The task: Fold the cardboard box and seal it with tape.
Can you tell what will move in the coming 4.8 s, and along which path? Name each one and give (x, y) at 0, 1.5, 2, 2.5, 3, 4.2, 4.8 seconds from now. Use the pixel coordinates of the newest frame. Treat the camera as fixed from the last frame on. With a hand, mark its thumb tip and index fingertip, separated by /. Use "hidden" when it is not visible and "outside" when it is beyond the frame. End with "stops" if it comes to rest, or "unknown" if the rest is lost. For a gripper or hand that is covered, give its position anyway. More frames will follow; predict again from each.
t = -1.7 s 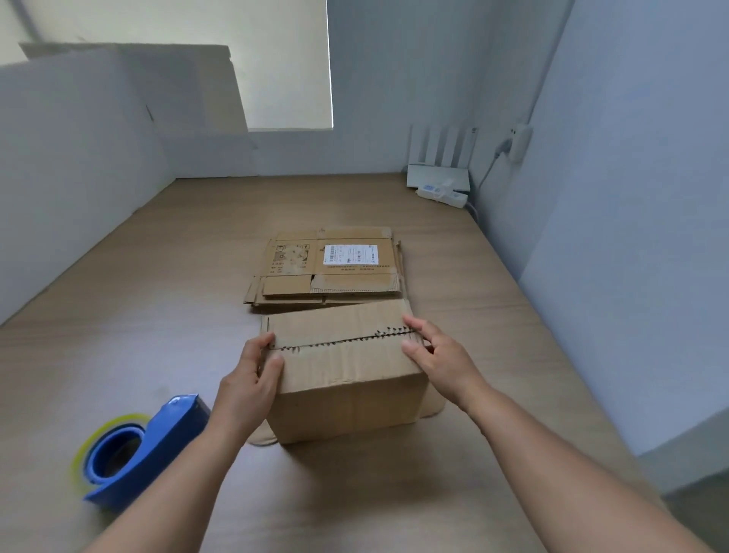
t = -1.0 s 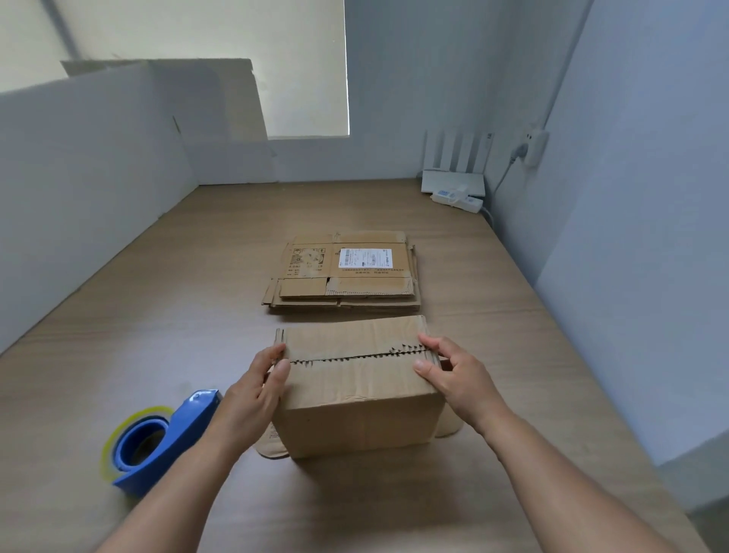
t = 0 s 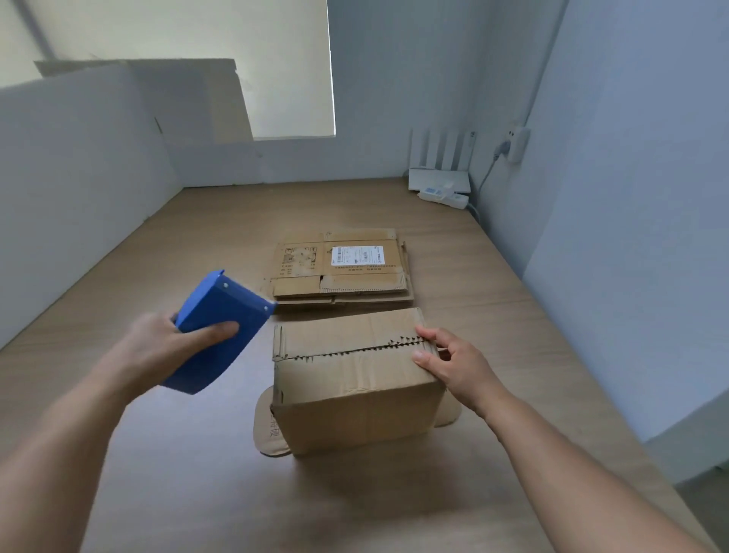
small cardboard box: (358, 381) (363, 382) (363, 382) (363, 382) (363, 382) (314, 386) (315, 386)
blue tape dispenser with tape roll: (214, 333) (326, 343) (305, 340) (321, 334) (324, 337) (117, 364) (121, 416)
left hand: (241, 330)/(212, 340) (341, 336)/(315, 336) (347, 325)/(298, 337) (362, 326)/(312, 330) (365, 329)/(311, 333) (170, 363)/(159, 398) (200, 395)/(171, 401)
right hand: (413, 354)/(412, 327) (387, 325)/(387, 337) (439, 334)/(434, 344) (440, 345)/(437, 353) (446, 334)/(446, 360) (400, 330)/(411, 351) (397, 330)/(410, 353)

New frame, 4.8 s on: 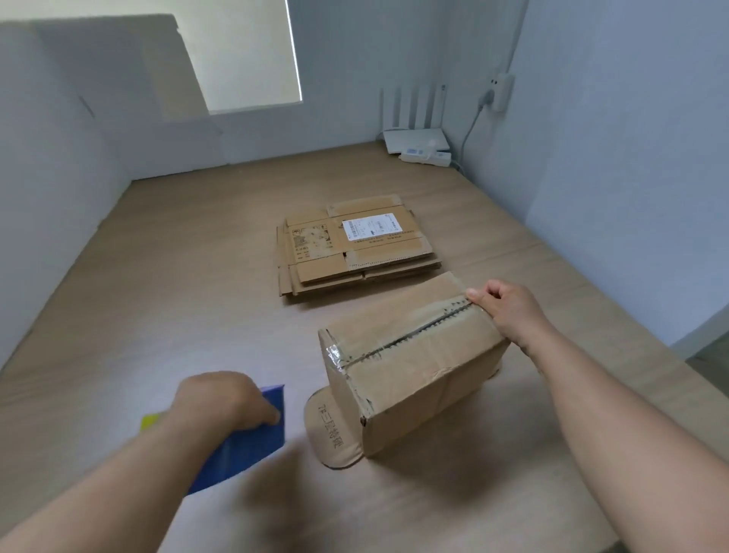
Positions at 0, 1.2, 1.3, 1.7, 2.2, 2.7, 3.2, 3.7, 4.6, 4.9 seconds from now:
small cardboard box: (408, 363) (417, 365) (417, 365) (413, 364) (411, 364) (417, 366) (408, 360) (434, 378) (463, 362) (445, 365)
blue tape dispenser with tape roll: (230, 442) (244, 448) stops
left hand: (285, 400)/(250, 414) (313, 326)/(321, 341) (335, 274)/(342, 294) (337, 285)/(347, 307) (308, 368)/(316, 389) (327, 359)/(294, 343) (354, 333)/(307, 365) (461, 442)/(380, 404) (478, 401)/(408, 341) (447, 388)/(393, 343)
right hand: (466, 291)/(484, 311) (467, 294)/(484, 316) (465, 295)/(482, 317) (461, 296)/(477, 316) (460, 297)/(476, 317) (462, 295)/(472, 312) (412, 304)/(460, 293) (424, 278)/(459, 273) (459, 368)/(442, 335) (460, 400)/(431, 334)

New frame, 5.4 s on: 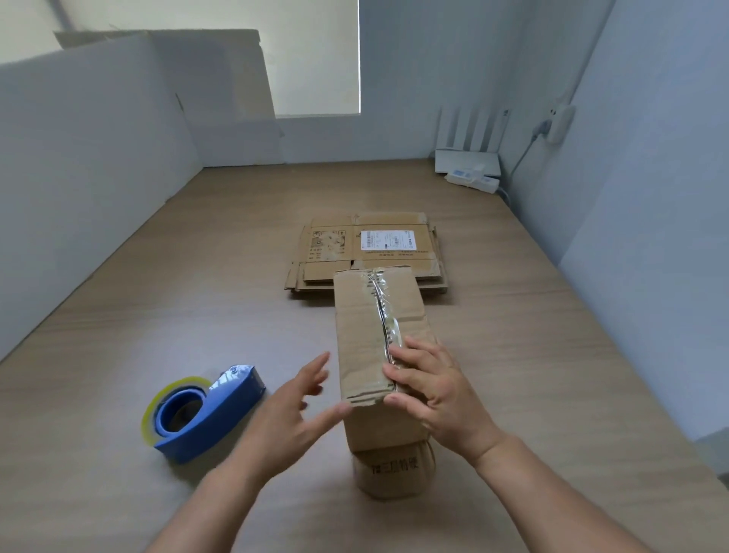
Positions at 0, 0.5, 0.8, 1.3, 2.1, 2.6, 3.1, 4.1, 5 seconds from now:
blue tape dispenser with tape roll: (203, 413) (204, 402) (253, 389) (317, 393) (211, 413) (258, 416) (264, 412) (228, 425) (253, 445)
left hand: (350, 404)/(329, 345) (241, 404)/(210, 415) (263, 392)/(259, 386) (310, 414)/(324, 388) (241, 405)/(221, 412) (292, 402)/(270, 415) (304, 396)/(280, 409) (260, 415)/(232, 422) (353, 356)/(333, 358)
right hand: (387, 395)/(384, 365) (390, 396)/(383, 365) (382, 383)/(382, 360) (368, 343)/(361, 338) (463, 370)/(463, 383) (453, 385)/(448, 393) (429, 362)/(439, 378) (429, 358)/(441, 376) (414, 352)/(442, 362)

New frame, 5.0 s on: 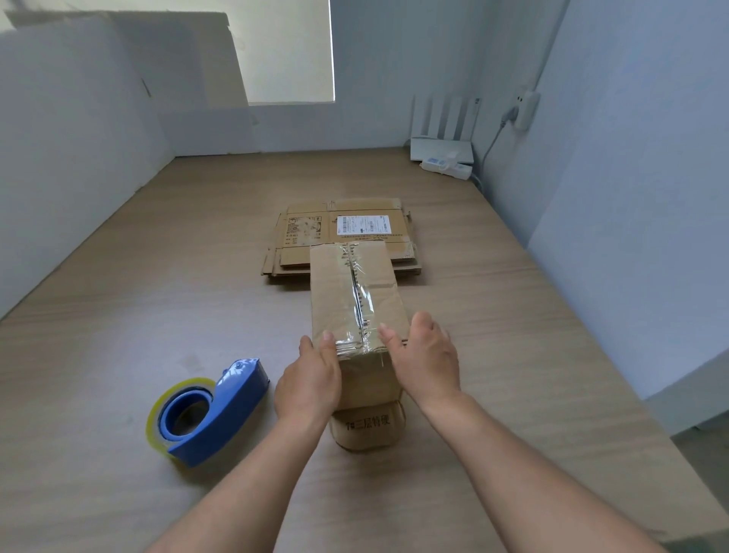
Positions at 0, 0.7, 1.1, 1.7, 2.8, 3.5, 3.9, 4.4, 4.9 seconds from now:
small cardboard box: (360, 333) (362, 331) (360, 333) (361, 333) (392, 339) (412, 348) (407, 352) (381, 333) (377, 331)
left hand: (326, 329)/(308, 334) (359, 357)/(331, 302) (338, 360)/(336, 306) (328, 367)/(339, 308) (377, 353)/(395, 365) (409, 358)/(359, 297) (432, 383)/(359, 317) (346, 361)/(300, 315) (254, 396)/(215, 411)
right hand: (385, 324)/(412, 332) (371, 363)/(393, 313) (394, 346)/(380, 303) (399, 352)/(388, 312) (381, 358)/(415, 297) (467, 289)/(445, 263) (429, 295)/(411, 279) (406, 351)/(391, 320) (408, 354)/(395, 322)

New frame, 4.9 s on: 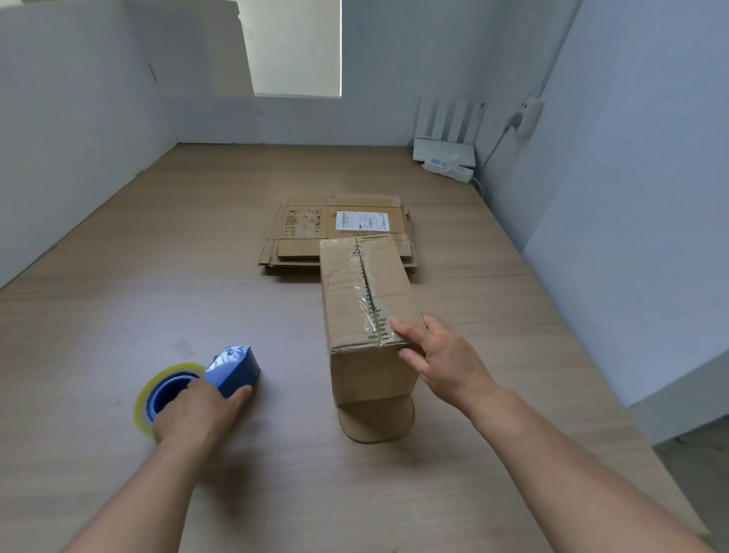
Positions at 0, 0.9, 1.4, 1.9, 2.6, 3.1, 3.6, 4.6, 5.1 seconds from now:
blue tape dispenser with tape roll: (199, 388) (303, 366) (339, 344) (210, 350) (254, 353) (262, 355) (179, 380) (246, 380) (246, 380)
left hand: (244, 383)/(205, 397) (301, 407)/(297, 373) (331, 382)/(325, 359) (222, 348)/(208, 361) (292, 348)/(250, 368) (298, 344)/(255, 361) (245, 371)/(234, 365) (346, 313)/(306, 296) (347, 318)/(324, 277)
right hand: (399, 349)/(388, 317) (388, 331)/(390, 301) (370, 311)/(374, 318) (449, 304)/(454, 318) (433, 336)/(436, 344) (403, 320)/(420, 332) (405, 317)/(421, 332) (364, 318)/(402, 288) (384, 321)/(398, 303)

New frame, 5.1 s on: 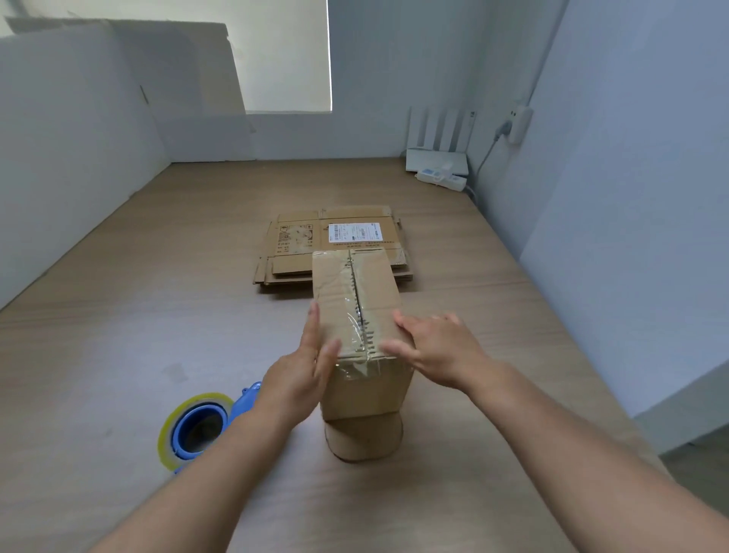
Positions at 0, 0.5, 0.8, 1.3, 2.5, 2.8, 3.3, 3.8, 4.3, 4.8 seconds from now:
small cardboard box: (360, 342) (358, 341) (360, 341) (357, 338) (357, 337) (356, 337) (376, 313) (375, 317) (370, 332) (376, 338)
left hand: (338, 338)/(314, 297) (332, 365)/(331, 312) (320, 374)/(335, 312) (329, 368)/(328, 311) (323, 337)/(298, 312) (312, 336)/(301, 318) (310, 266)/(345, 275) (318, 287)/(336, 309) (364, 344)/(339, 347) (314, 339)/(320, 371)
right hand: (376, 340)/(391, 320) (393, 361)/(392, 329) (412, 353)/(388, 320) (392, 369)/(393, 324) (372, 335)/(391, 323) (403, 329)/(400, 315) (436, 251)/(400, 278) (421, 283)/(401, 322) (419, 321)/(424, 345) (456, 315)/(476, 342)

